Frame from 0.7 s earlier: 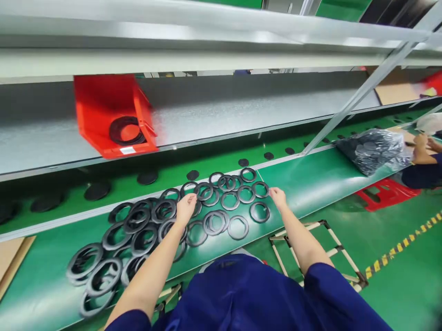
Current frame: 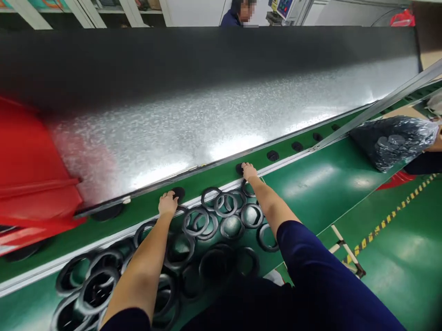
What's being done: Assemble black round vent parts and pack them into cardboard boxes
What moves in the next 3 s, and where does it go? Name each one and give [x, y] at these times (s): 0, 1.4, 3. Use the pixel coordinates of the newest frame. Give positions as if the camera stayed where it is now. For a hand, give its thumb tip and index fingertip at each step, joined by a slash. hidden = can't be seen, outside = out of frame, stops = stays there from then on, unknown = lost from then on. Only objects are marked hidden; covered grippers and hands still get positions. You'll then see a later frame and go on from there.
black round vent cover: [177, 194] [282, 185] [282, 185]
black round vent cover: [241, 169] [299, 183] [299, 183]
black round vent cover: hidden [268, 155] [293, 177]
black round vent cover: hidden [290, 146] [311, 183]
left hand: [174, 198]/[175, 195] [269, 156]/[267, 155] [295, 165]/[292, 158]
right hand: [245, 170]/[241, 168] [296, 146]/[290, 143] [315, 131]/[312, 132]

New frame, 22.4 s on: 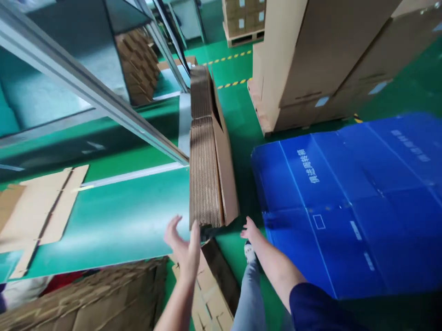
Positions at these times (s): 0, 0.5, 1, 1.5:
bundle of flattened cardboard boxes: [211, 147] [225, 154] [229, 152] [222, 163]
left hand: [198, 222]/[184, 215] [221, 191]/[211, 179] [218, 186]/[208, 177] [196, 192]/[186, 180]
right hand: [246, 221]/[239, 225] [242, 212]/[233, 209] [248, 206]/[241, 206] [239, 212]/[235, 209]

